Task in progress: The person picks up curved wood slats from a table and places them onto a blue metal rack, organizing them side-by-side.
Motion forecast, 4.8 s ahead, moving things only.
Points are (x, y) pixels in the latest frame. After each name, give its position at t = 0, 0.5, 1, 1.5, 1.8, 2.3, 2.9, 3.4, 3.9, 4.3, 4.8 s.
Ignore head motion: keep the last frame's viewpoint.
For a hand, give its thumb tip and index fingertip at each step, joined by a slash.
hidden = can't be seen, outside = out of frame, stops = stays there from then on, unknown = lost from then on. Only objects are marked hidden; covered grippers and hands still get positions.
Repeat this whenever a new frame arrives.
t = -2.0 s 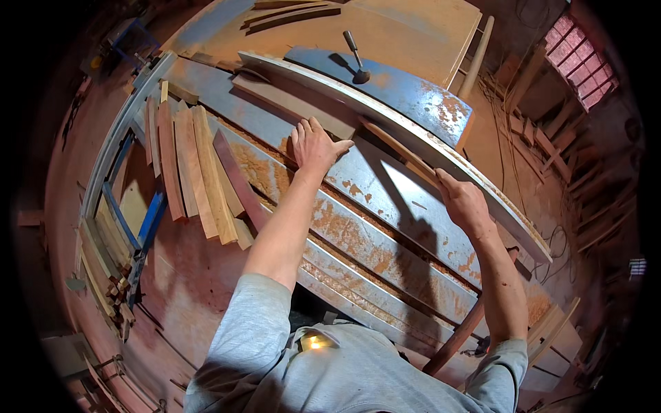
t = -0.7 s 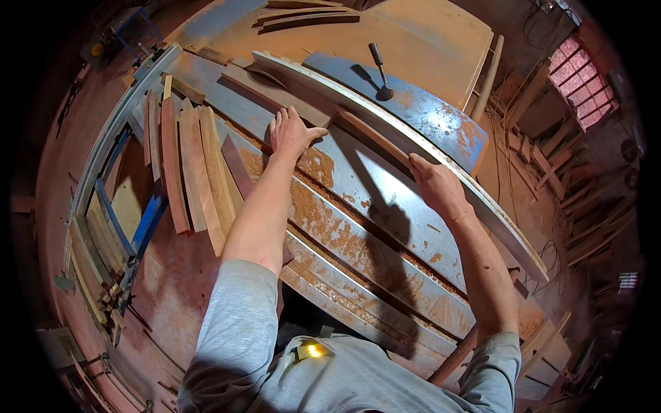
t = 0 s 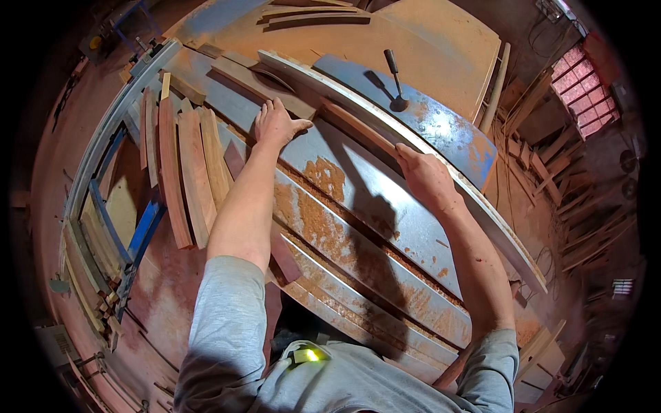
narrow wooden push stick: (362, 129) (338, 109) (266, 57) (345, 124) (374, 169) (356, 91) (379, 273) (384, 270) (445, 255) (444, 243) (476, 230)
brown wood slat: (259, 89) (241, 80) (209, 64) (215, 68) (214, 70) (180, 72) (345, 272) (360, 267) (320, 258) (337, 251) (337, 251)
reddish-brown wood slat: hidden hidden (206, 48) (222, 53) (217, 55) (172, 50) (345, 247) (360, 248) (391, 261) (391, 256) (383, 188)
left hand: (309, 124)/(273, 97) (290, 113)/(258, 90) (238, 94)/(227, 88) (234, 52)/(208, 60) (226, 58)/(207, 63) (170, 75)/(180, 58) (359, 298)/(351, 258) (374, 274)/(370, 262) (329, 284)/(309, 264) (390, 277)/(397, 267) (395, 203)/(376, 190)
right hand: (400, 156)/(402, 155) (379, 131)/(380, 126) (291, 55)/(294, 57) (379, 168)/(372, 167) (393, 230)/(383, 225) (316, 185)/(318, 186) (384, 338)/(384, 321) (398, 331)/(400, 316) (429, 307)/(418, 297) (427, 312)/(417, 298) (473, 289)/(468, 279)

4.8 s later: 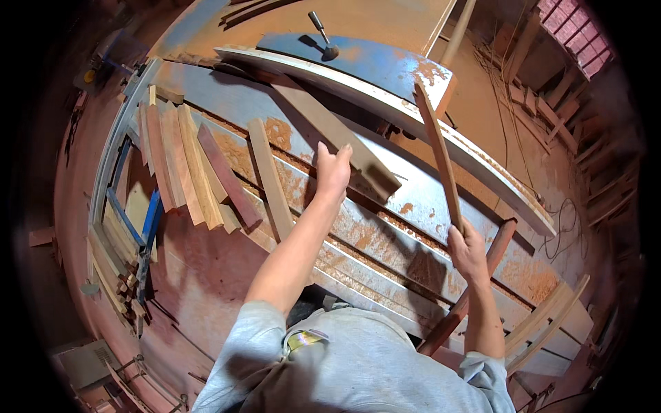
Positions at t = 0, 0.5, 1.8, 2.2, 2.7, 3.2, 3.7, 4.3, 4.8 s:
narrow wooden push stick: (442, 160) (446, 178) (417, 145) (403, 134) (387, 124) (366, 113) (346, 104) (319, 92) (298, 85)
brown wood slat: (272, 186) (272, 186) (272, 186) (272, 186) (272, 186) (272, 186) (272, 186) (272, 193) (306, 178)
reddish-brown wood slat: (336, 134) (330, 110) (307, 104) (295, 96) (282, 90) (267, 85) (253, 84) (231, 79) (218, 78)
left hand: (347, 146)/(333, 139) (341, 112)/(342, 122) (318, 103)/(311, 105) (306, 101)/(303, 102) (293, 95)/(296, 100) (292, 89)/(298, 98) (290, 90)/(289, 97) (291, 205)/(265, 183) (323, 193)/(298, 167)
right hand: (450, 229)/(446, 218) (480, 236)/(482, 217) (459, 185)/(458, 172) (447, 172)/(445, 161) (430, 159)/(429, 147) (409, 143)/(410, 136) (387, 126)/(390, 122) (355, 109)/(365, 113) (334, 99)/(341, 101)

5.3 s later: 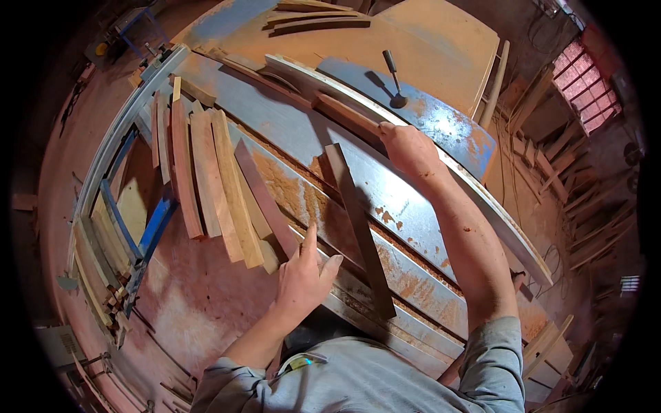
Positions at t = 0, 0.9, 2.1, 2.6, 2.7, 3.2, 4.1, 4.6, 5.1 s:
narrow wooden push stick: (349, 116) (269, 61) (273, 115) (361, 165) (363, 173) (383, 214) (384, 243) (408, 253) (434, 257)
reddish-brown wood slat: (266, 83) (213, 58) (203, 62) (229, 166) (240, 176) (333, 247) (358, 239) (364, 242) (364, 242)
thin wood strip: hidden (248, 81) (244, 124) (222, 101) stops
left hand: (335, 261)/(311, 225) (167, 150)/(160, 133) (200, 72)/(207, 72) (249, 243)/(254, 229) (261, 257)/(265, 243) (339, 312)/(340, 304) (370, 308)/(362, 290) (234, 137)/(231, 142) (244, 120)/(242, 122)
right hand: (388, 135)/(387, 138) (293, 51)/(288, 53) (278, 172)/(287, 172) (365, 241)/(374, 235) (370, 252)/(380, 245) (373, 293)/(380, 288) (394, 306)/(398, 292) (405, 312)/(407, 300) (419, 322)/(423, 314)

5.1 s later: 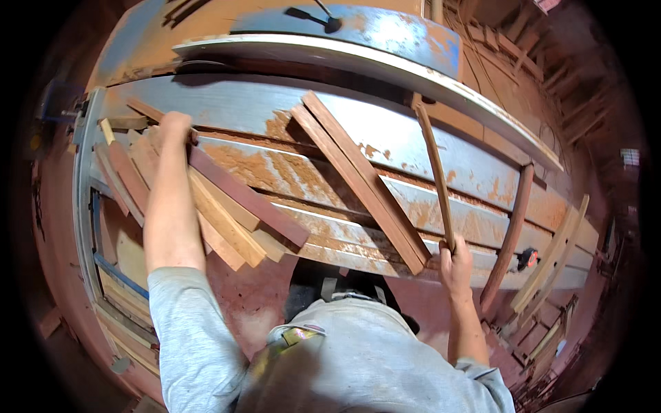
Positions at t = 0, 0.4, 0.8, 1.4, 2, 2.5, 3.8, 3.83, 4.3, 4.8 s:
narrow wooden push stick: (436, 173) (461, 187) (466, 204) stops
brown wood slat: (371, 176) (371, 176) (364, 171) (376, 164) (186, 350) (146, 352) outside outside outside outside
reddish-brown wood slat: (358, 186) (358, 186) (357, 187) (378, 198) (199, 367) (151, 366) outside outside outside outside
thin wood strip: (158, 116) (104, 128) (145, 317) (229, 356) (247, 410) (184, 406) hidden hidden hidden hidden
left hand: (184, 120)/(184, 123) (125, 148)/(127, 142) (226, 323)/(213, 316) (295, 362)/(286, 359) (289, 407)/(289, 406) outside/(214, 411) outside outside outside outside
right hand: (444, 246)/(445, 238) (469, 243)/(478, 234) (406, 253)/(426, 216) (416, 262)/(414, 230) outside/(231, 398) (186, 406)/(173, 387) outside outside outside outside

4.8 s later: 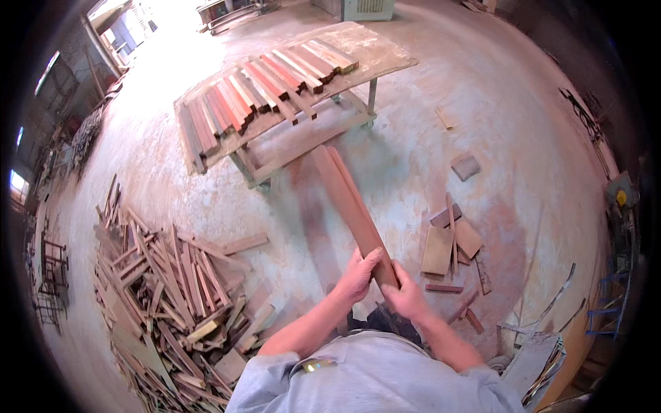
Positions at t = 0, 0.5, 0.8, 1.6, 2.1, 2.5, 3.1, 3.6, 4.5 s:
brown wood slat: (358, 215) (379, 82) (360, 49) hidden hidden hidden hidden hidden hidden
reddish-brown wood slat: (349, 217) (376, 84) (356, 52) hidden hidden hidden hidden hidden hidden
left hand: (379, 251)/(378, 243) (256, 258)/(257, 258) (262, 295)/(267, 301) (359, 279)/(353, 288) (358, 333)/(351, 346) (337, 368)/(304, 373) (431, 369)/(432, 363) outside unknown
right hand: (387, 286)/(392, 261) (394, 108)/(394, 101) (374, 67)/(376, 61) (344, 65)/(342, 65) (335, 262)/(331, 261) (347, 390)/(343, 386) (285, 372)/(284, 367) outside outside

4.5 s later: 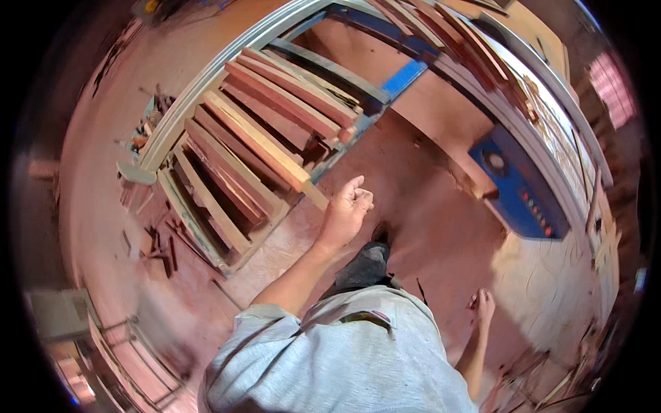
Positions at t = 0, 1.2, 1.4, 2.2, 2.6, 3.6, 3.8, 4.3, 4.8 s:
narrow wooden push stick: (585, 177) (585, 177) (585, 177) (554, 161) (551, 170) (577, 176) (566, 167) (561, 157) (559, 152)
pale yellow slat with a dark edge: (258, 131) (295, 101) (357, 79) (552, 137) (542, 121) (533, 88) (531, 89) (531, 88) (539, 84)
left hand: (370, 195)/(363, 179) (321, 134)/(335, 120) (373, 112)/(395, 105) (556, 155)/(567, 162) (551, 136)/(549, 140) (553, 107)/(541, 100) (546, 99)/(541, 98) (545, 97)/(539, 96) (539, 92)/(526, 86)
right hand: (478, 292)/(473, 293) (515, 201)/(512, 203) (548, 201)/(545, 202) (578, 185)/(582, 182) (575, 189)/(578, 190) (602, 192)/(600, 186) (600, 183)/(600, 175) (595, 164)/(594, 158) (593, 158)/(592, 153)

